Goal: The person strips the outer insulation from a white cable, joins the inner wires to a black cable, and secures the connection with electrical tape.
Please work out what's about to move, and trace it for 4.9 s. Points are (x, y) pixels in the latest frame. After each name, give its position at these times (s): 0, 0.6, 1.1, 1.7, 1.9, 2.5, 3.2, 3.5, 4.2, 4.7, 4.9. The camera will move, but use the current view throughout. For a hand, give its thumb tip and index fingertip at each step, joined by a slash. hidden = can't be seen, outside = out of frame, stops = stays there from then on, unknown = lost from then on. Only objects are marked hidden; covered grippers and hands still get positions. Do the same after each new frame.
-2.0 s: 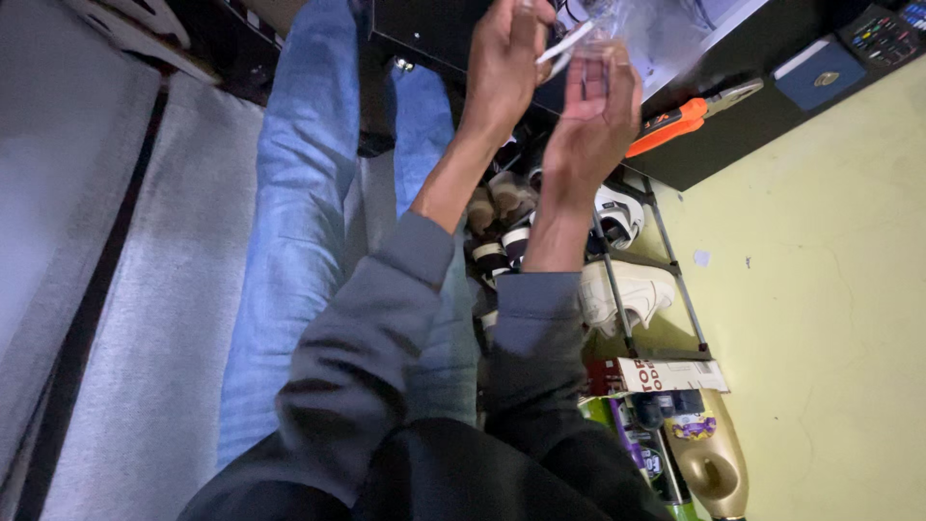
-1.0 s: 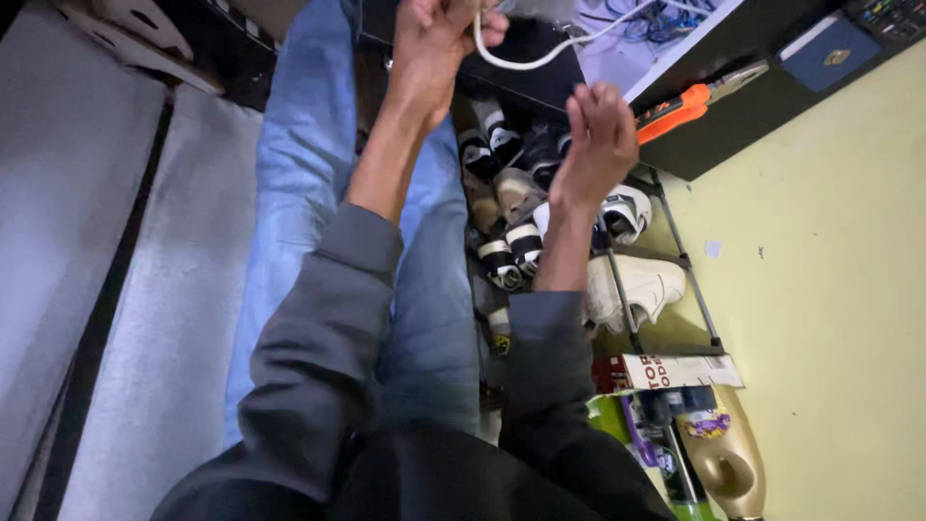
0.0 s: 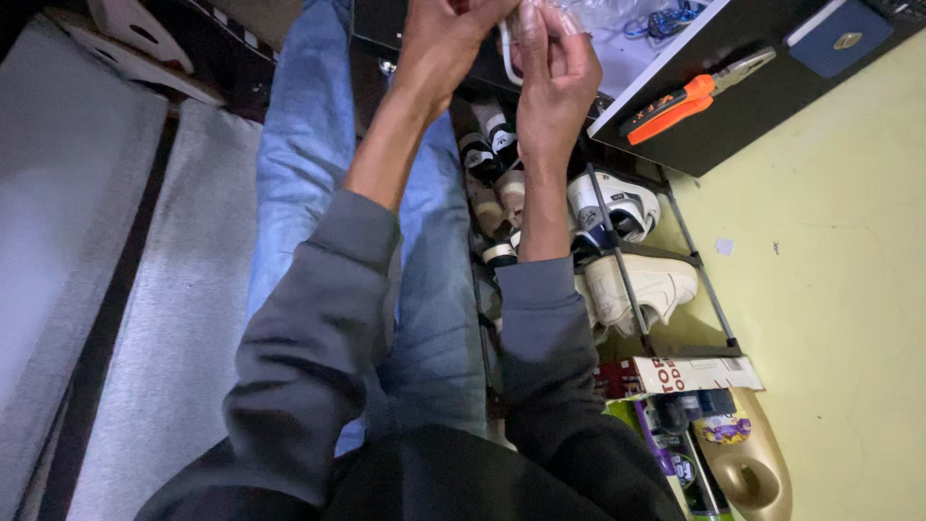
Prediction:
white cable: (508, 61) (503, 78) (510, 83) (510, 85) (516, 84) (497, 39) (564, 35) (545, 26) (547, 19) outside outside
clear plastic wrapper: (557, 17) (507, 7) (495, 21) (475, 58) (470, 68) (455, 96) (388, 87) (396, 74) (427, 8) (730, 52) (775, 52)
left hand: outside/(497, 9) (503, 12)/(501, 10) (494, 24)/(499, 15) (484, 21)/(489, 16) (490, 46)/(485, 35) (480, 35)/(472, 44) (391, 43)/(397, 45) (397, 14)/(398, 24) outside (731, 8)/outside (775, 2)/(775, 1)
right hand: (531, 20)/(528, 6) (518, 13)/(507, 14) (490, 35)/(486, 56) (508, 51)/(481, 80) (515, 63)/(490, 84) (512, 46)/(500, 65) (563, 50)/(552, 46) (543, 33)/(528, 26) (546, 44)/(535, 28) (555, 43)/(561, 18) (563, 39)/(568, 16)

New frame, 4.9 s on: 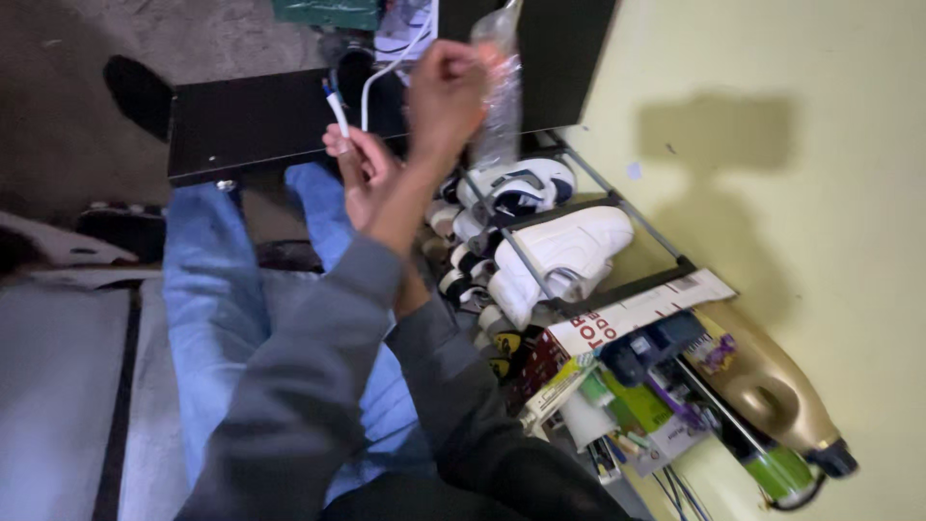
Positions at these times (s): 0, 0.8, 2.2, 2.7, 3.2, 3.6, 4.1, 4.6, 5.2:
white cable: (342, 122) (382, 131) (327, 123) (322, 119) (319, 114) (321, 117) (345, 154) (360, 165) (299, 102)
clear plastic wrapper: (498, 90) (476, 95) stops
black plug with short cord: (331, 49) hidden (287, 114) (280, 127) (290, 128) (297, 128) (307, 129) (305, 135) (303, 65)
left hand: (476, 62)/(473, 62) (356, 121)/(353, 107) (317, 172)/(310, 157) (304, 160)/(315, 161) (302, 158)/(306, 151) (305, 151)/(290, 143) (345, 183)/(338, 172) (373, 205)/(362, 183) (269, 135)/(266, 122)
right hand: (355, 171)/(352, 154) (347, 179)/(344, 167) (331, 164)/(338, 163) (334, 163)/(334, 164) (337, 159)/(338, 158) (347, 156)/(343, 159) (375, 112)/(368, 117) (308, 146)/(315, 127) (309, 68)/(295, 57)

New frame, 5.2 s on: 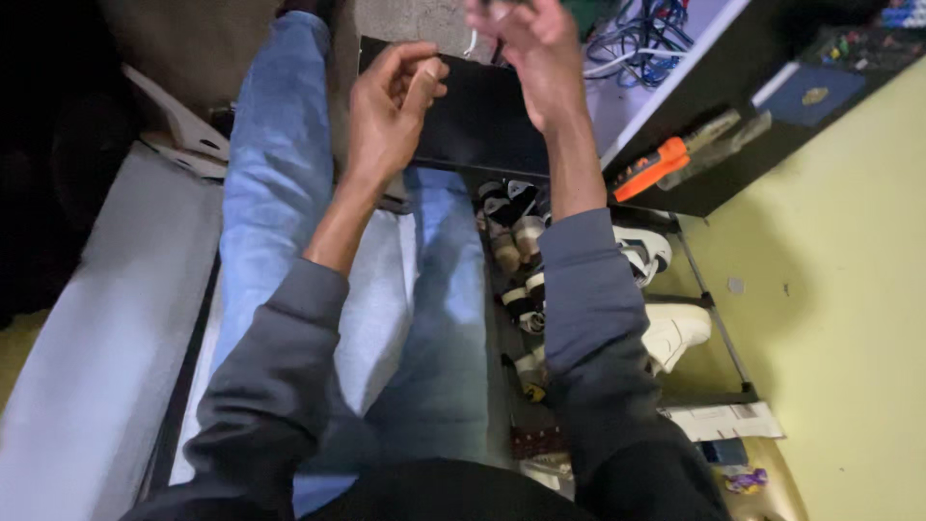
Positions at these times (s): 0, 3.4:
white cable: (472, 43) (512, 34)
left hand: (430, 65)/(429, 48) (494, 98)/(496, 94)
right hand: (505, 14)/outside outside/(565, 13)

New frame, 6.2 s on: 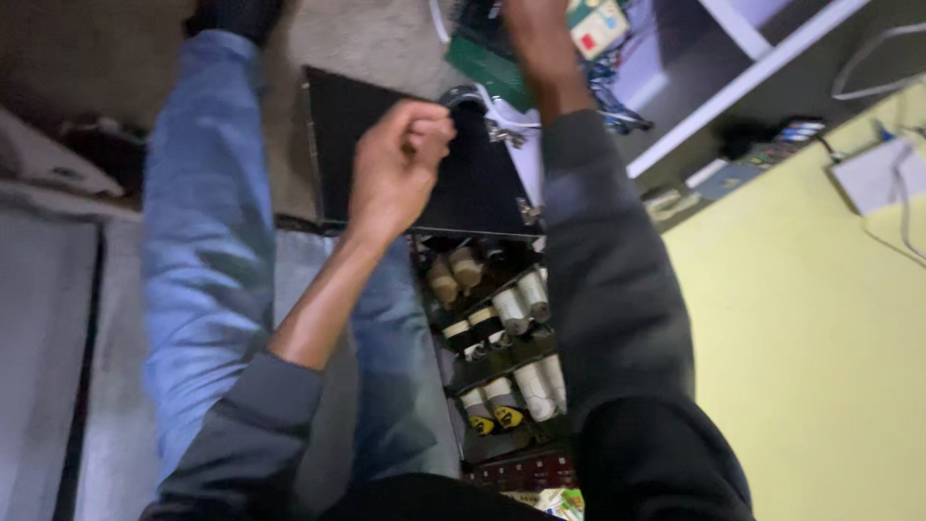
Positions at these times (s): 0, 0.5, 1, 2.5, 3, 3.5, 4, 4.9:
white cable: (437, 20) (435, 12) (443, 14) (514, 102) (529, 119) (547, 143) (553, 140) (563, 132)
black plug with short cord: hidden hidden hidden (558, 176) (552, 129) (581, 134) (578, 124) (594, 114)
left hand: (444, 123)/(445, 118) (449, 127)/(450, 121) (453, 127)/(458, 120) (485, 141)/(490, 125) (495, 155)/(501, 142) (515, 166)/(521, 165) (511, 168)/(515, 172) (530, 172)/(519, 202)
right hand: outside/(526, 0) outside/(517, 2) outside (547, 189)/(570, 176) (533, 171)/(525, 143) (549, 180)/(531, 161) (541, 166)/(534, 151) (537, 164)/(529, 153)

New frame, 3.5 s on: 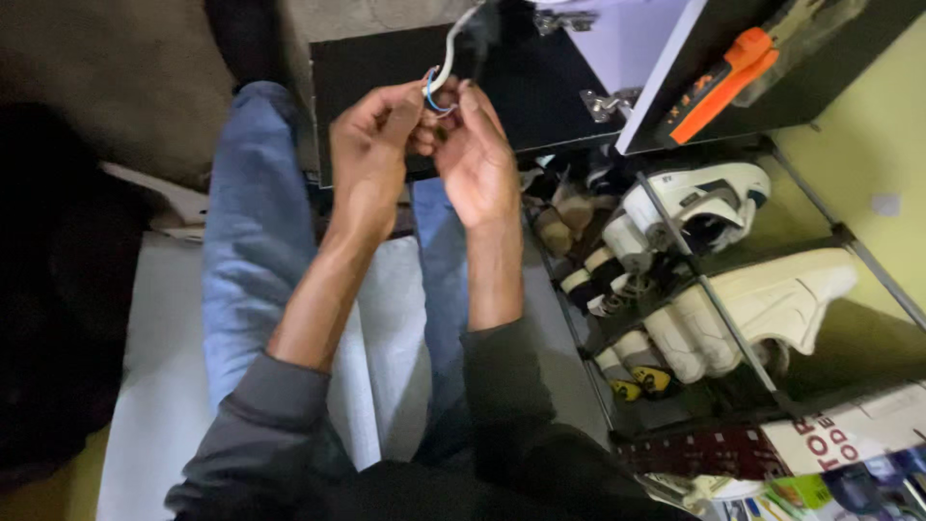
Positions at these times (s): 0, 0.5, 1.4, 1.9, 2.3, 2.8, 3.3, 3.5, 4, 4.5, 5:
white cable: (449, 58) (468, 50) (461, 36) (457, 47) (441, 46) (460, 44) (483, 47) (491, 43) (490, 46) stops
black plug with short cord: (485, 26) (488, 16) outside (474, 4) (450, 8) outside outside outside (458, 3) (456, 4) (458, 10)
left hand: (413, 100)/(432, 96) (418, 105)/(434, 106) (429, 99)/(437, 136) (429, 108)/(443, 134) (448, 122)/(448, 115) (431, 104)/(427, 95) (436, 114)/(429, 84) (445, 127)/(442, 69) (433, 96)/(438, 87) (427, 96)/(435, 79) (430, 102)/(437, 89)
right hand: (477, 98)/(450, 86) (475, 86)/(465, 72) (454, 86)/(448, 78) (461, 88)/(459, 76) (461, 87)/(459, 75) (436, 89)/(430, 81) (453, 82)/(444, 74) (461, 82)/(449, 73) (470, 83)/(449, 80) stops

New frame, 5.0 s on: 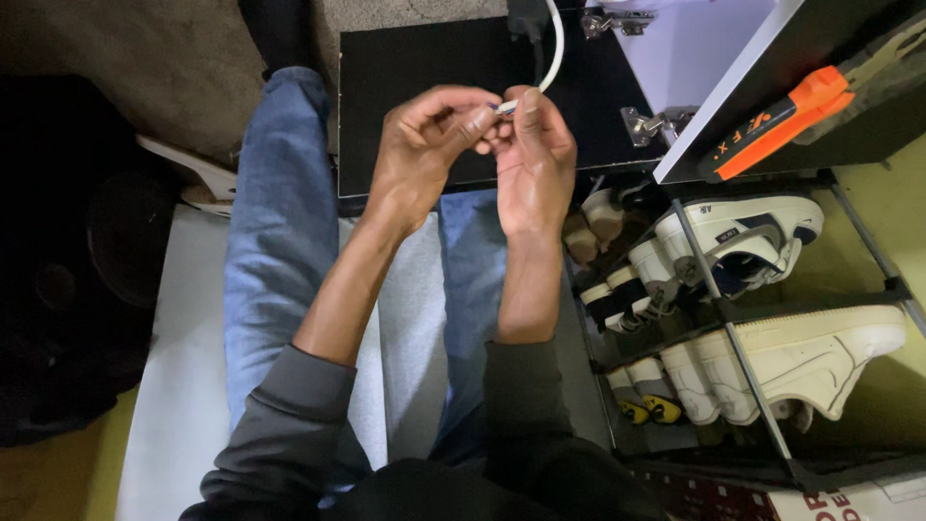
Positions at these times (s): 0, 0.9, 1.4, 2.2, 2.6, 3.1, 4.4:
white cable: (556, 64) (527, 64) (532, 65) (531, 65) (532, 66) (534, 65) (545, 59)
black plug with short cord: (528, 16) (489, 19) (496, 20) (492, 27) (499, 25) (499, 21) (517, 9)
left hand: (486, 115)/(495, 101) (462, 111)/(467, 94) (470, 123)/(474, 97) (478, 119)/(478, 103) (482, 116)/(483, 112) (483, 120)/(473, 107) (478, 107)/(482, 78)
right hand: (534, 99)/(509, 93) (486, 101)/(478, 100) (502, 100)/(485, 95) (527, 99)/(495, 99) (532, 105)/(502, 92) (530, 104)/(507, 93) (532, 103)/(509, 89)

